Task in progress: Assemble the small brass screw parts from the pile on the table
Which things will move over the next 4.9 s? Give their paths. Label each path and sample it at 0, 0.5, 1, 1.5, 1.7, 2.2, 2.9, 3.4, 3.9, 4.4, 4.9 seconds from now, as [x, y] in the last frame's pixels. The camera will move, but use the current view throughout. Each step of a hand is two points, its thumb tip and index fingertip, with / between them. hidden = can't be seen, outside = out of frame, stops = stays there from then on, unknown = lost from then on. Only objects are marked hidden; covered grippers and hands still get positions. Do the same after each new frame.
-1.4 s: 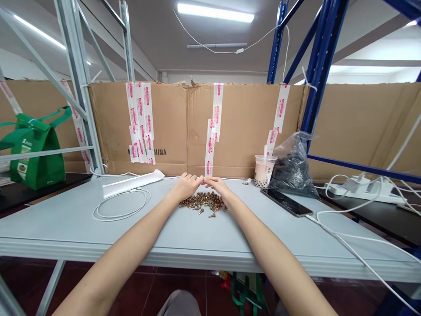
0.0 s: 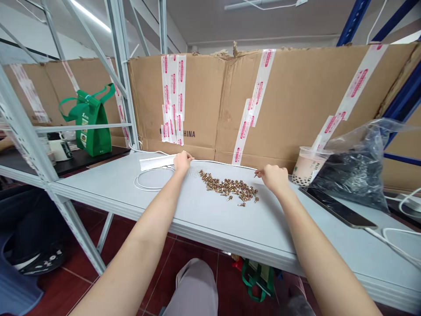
small brass screw: [255, 176] [258, 189] [256, 200] stops
left hand: [194, 158]/[192, 159] [183, 166]/[179, 161] [185, 168]/[181, 163] [187, 163]/[184, 162] [195, 157]/[194, 158] [208, 163]/[207, 165] [232, 170]/[227, 169] [231, 167]/[229, 168] stops
right hand: [261, 174]/[257, 174] [264, 189]/[261, 188] [262, 184]/[257, 184] [299, 170]/[296, 169] [292, 176]/[286, 174] [281, 180]/[279, 181] [229, 169]/[229, 164] [231, 166]/[240, 163] [233, 167]/[243, 163] [232, 167]/[242, 164] [234, 165]/[239, 161]

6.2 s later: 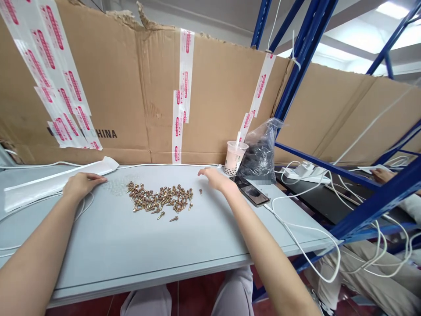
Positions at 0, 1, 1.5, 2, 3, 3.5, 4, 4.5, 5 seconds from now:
small brass screw: hidden hidden hidden [210, 166] [154, 175] [160, 177] stops
right hand: [212, 177]/[200, 174] [216, 171]/[215, 167] [215, 171]/[213, 167] [214, 174]/[209, 172] [154, 175]/[156, 177] [159, 179]/[161, 179] stops

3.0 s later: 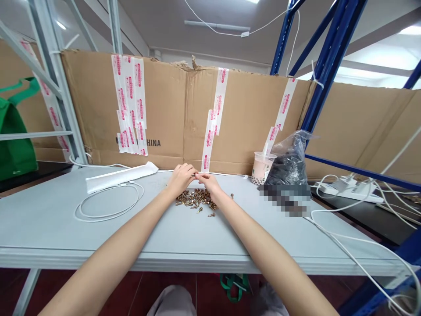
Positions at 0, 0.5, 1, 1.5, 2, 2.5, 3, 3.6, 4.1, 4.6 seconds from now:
right hand: [196, 174]/[196, 177] [203, 176]/[202, 178] [204, 177]/[203, 177] stops

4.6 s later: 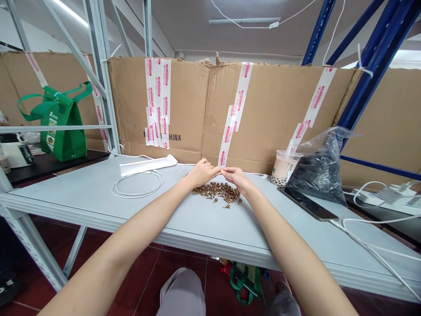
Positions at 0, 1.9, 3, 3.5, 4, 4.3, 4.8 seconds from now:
small brass screw: [220, 170] [220, 169] [219, 169] [219, 169] [222, 164] [239, 168] [249, 191]
left hand: [220, 173]/[216, 172] [215, 171]/[216, 171] [218, 172]/[214, 171] [218, 172]/[214, 171] [215, 160]/[215, 169] [188, 161]/[187, 163] [173, 169]/[171, 169]
right hand: [220, 172]/[218, 172] [219, 170]/[218, 171] [218, 170]/[217, 171] [219, 170]/[218, 171] [225, 163]/[223, 162] [241, 167]/[240, 168] [256, 178]/[253, 179]

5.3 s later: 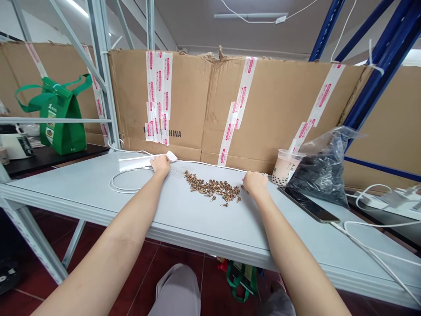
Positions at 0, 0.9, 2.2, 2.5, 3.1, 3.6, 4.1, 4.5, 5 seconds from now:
small brass screw: hidden hidden [229, 166] [222, 162] [220, 164] [219, 165] [219, 166] [218, 165] [221, 162]
small clear washer: hidden hidden [208, 162] [218, 164] [217, 164] [217, 164] [216, 164] [217, 163] [219, 161]
left hand: [171, 160]/[169, 162] [171, 167]/[167, 163] [209, 161]/[209, 160] [221, 168]/[220, 165] [220, 166]/[218, 164] [219, 166]/[217, 164] [218, 164]/[216, 163] [219, 163]/[217, 162] [221, 162]/[220, 161]

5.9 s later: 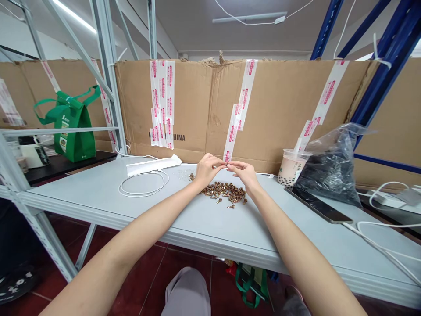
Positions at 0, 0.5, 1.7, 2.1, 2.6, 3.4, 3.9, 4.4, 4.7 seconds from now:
right hand: [228, 164]/[227, 163] [228, 164]/[228, 163] [230, 163]/[229, 175] stops

